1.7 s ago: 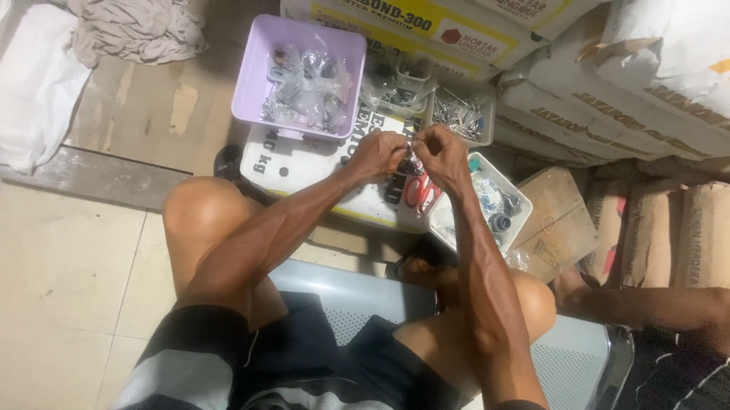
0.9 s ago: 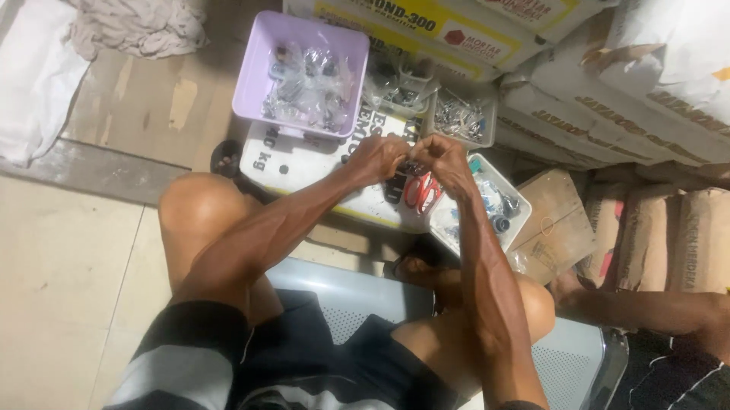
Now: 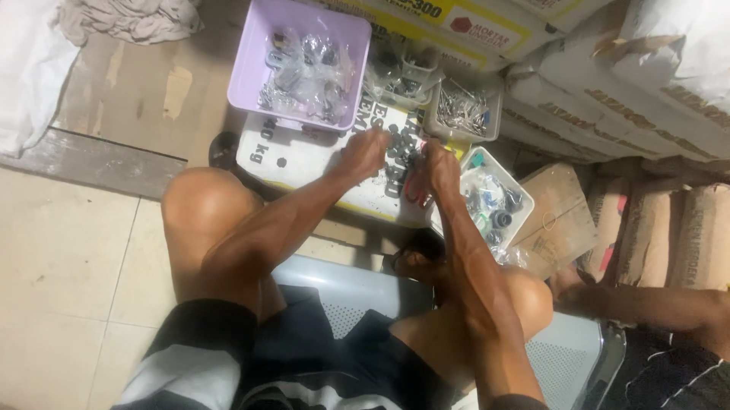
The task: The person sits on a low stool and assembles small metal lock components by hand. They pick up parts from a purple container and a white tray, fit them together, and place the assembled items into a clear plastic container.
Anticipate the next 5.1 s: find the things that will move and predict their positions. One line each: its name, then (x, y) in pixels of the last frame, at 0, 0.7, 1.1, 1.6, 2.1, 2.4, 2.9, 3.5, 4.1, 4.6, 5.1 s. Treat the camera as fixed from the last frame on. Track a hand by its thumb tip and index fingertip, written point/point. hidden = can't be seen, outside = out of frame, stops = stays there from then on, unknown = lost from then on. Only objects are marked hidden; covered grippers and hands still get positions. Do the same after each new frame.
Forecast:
left hand: (383, 149)/(383, 148) (390, 126)/(390, 128) (410, 147)/(412, 150) (400, 158)/(394, 165) (403, 138)/(406, 123) (408, 149)/(406, 151) (406, 156)/(397, 146) (376, 147)/(375, 154) (372, 151)/(371, 148) (402, 143)/(396, 150) (398, 143)/(396, 146)
right hand: (424, 160)/(421, 158) (382, 157)/(390, 153) (429, 143)/(426, 136) (412, 158)/(412, 154) (421, 143)/(419, 133) (417, 153)/(414, 146) (446, 144)/(442, 149) (412, 158)/(411, 156) (384, 166)/(392, 149) (416, 139)/(419, 128) (411, 143)/(413, 131)

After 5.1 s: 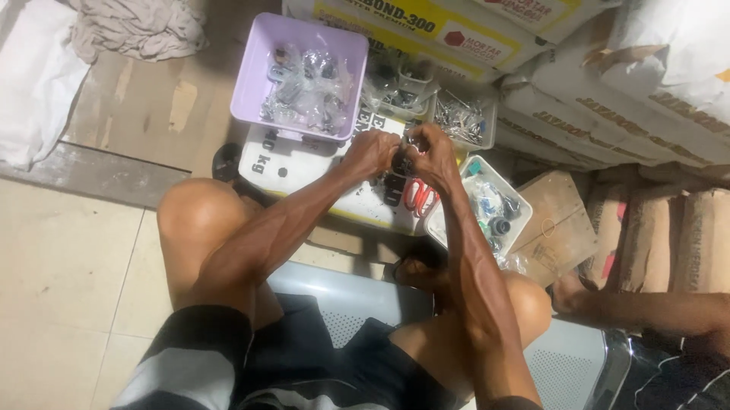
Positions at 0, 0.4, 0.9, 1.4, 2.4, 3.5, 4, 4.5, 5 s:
left hand: (395, 150)/(393, 154) (394, 152)/(394, 154) (406, 137)/(402, 139) (386, 161)/(382, 158) (397, 139)/(402, 142) (409, 139)/(407, 140) (402, 149)/(396, 141) (385, 154)/(379, 138) (369, 163)/(367, 161)
right hand: (407, 150)/(408, 138) (406, 153)/(410, 144) (407, 150)/(411, 140) (411, 156)/(413, 150) (408, 149)/(405, 137) (413, 145)/(418, 134) (403, 158)/(409, 150) (425, 157)/(428, 155) (417, 157)/(416, 152)

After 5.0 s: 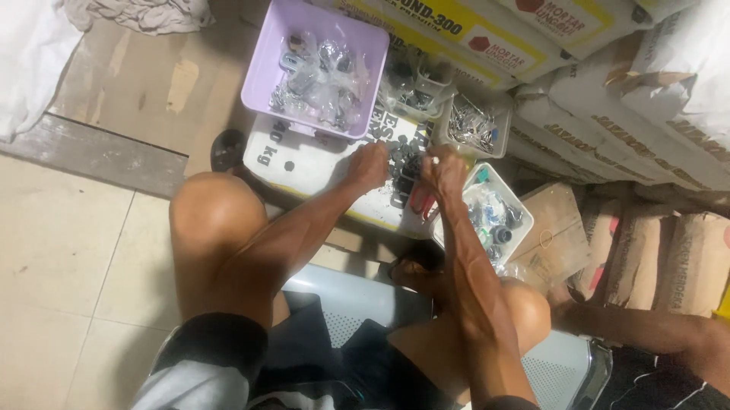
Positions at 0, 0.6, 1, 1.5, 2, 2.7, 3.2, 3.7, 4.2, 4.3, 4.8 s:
small silver screw: hidden hidden hidden (439, 160) (435, 152) (443, 146) (439, 137) (441, 143) (445, 133) (444, 132) hidden
left hand: (379, 162)/(377, 161) (392, 172)/(400, 153) (378, 180)/(382, 154) (386, 154)/(383, 159) (404, 151)/(404, 153) (431, 136)/(426, 128) (432, 130)/(433, 123) (431, 139)/(440, 139) (439, 134)/(444, 130) (436, 132)/(442, 127) (373, 165)/(373, 166)
right hand: (428, 160)/(427, 155) (440, 155)/(437, 154) (442, 155)/(441, 156) (432, 159)/(435, 156) (433, 161)/(432, 161) (447, 161)/(446, 165) (446, 151)/(442, 155) (445, 153)/(441, 156) (446, 143)/(454, 128) (442, 139)/(448, 125) (394, 158)/(398, 147)

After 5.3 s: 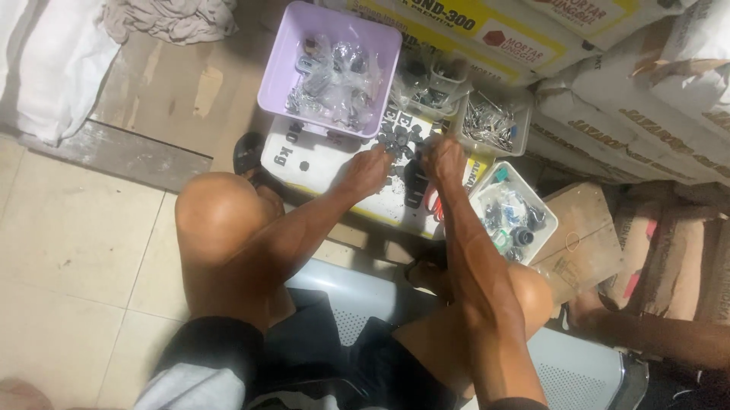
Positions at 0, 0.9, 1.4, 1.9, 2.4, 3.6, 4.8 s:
left hand: (383, 163)/(384, 168) (411, 141)/(414, 136) (414, 137)/(419, 132) (416, 140)/(428, 139) (395, 171)/(394, 173) (407, 143)/(411, 138) (397, 170)/(397, 172)
right hand: (423, 157)/(429, 155) (435, 160)/(431, 155) (428, 160)/(426, 156) (431, 142)/(433, 140) (425, 150)/(429, 146) (425, 162)/(424, 154) (421, 156)/(425, 157)

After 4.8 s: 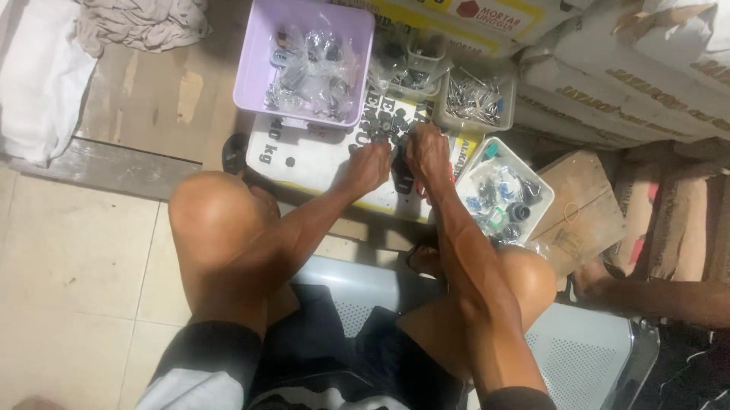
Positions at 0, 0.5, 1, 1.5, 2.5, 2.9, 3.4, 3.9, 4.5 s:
small silver screw: hidden hidden hidden (407, 142) (418, 125) hidden hidden hidden hidden
left hand: (385, 156)/(386, 159) (387, 149)/(389, 158) (393, 147)/(397, 147) (394, 139)/(392, 131) (408, 125)/(414, 122) (399, 138)/(403, 138) (400, 158)/(397, 157) stops
right hand: (409, 140)/(413, 141) (416, 169)/(416, 155) (414, 145)/(414, 146) (412, 143)/(410, 138) (417, 130)/(422, 117) (416, 130)/(423, 133) (417, 162)/(424, 149) (419, 152)/(423, 153) (424, 146)/(424, 143)

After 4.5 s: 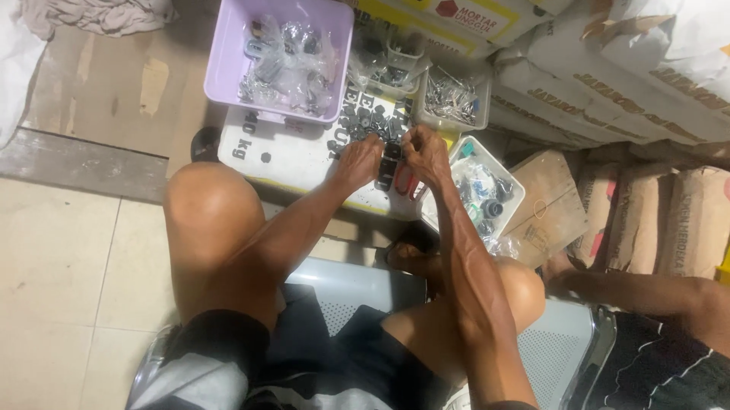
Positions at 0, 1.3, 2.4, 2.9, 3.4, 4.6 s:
left hand: (377, 155)/(376, 157) (382, 128)/(384, 123) (366, 164)/(362, 168) (374, 135)/(375, 143) (377, 130)/(379, 127) (353, 152)/(352, 150)
right hand: (404, 144)/(404, 141) (393, 138)/(392, 133) (409, 158)/(405, 159) (405, 141)/(404, 146) (393, 147)/(390, 141) (388, 137)/(393, 138)

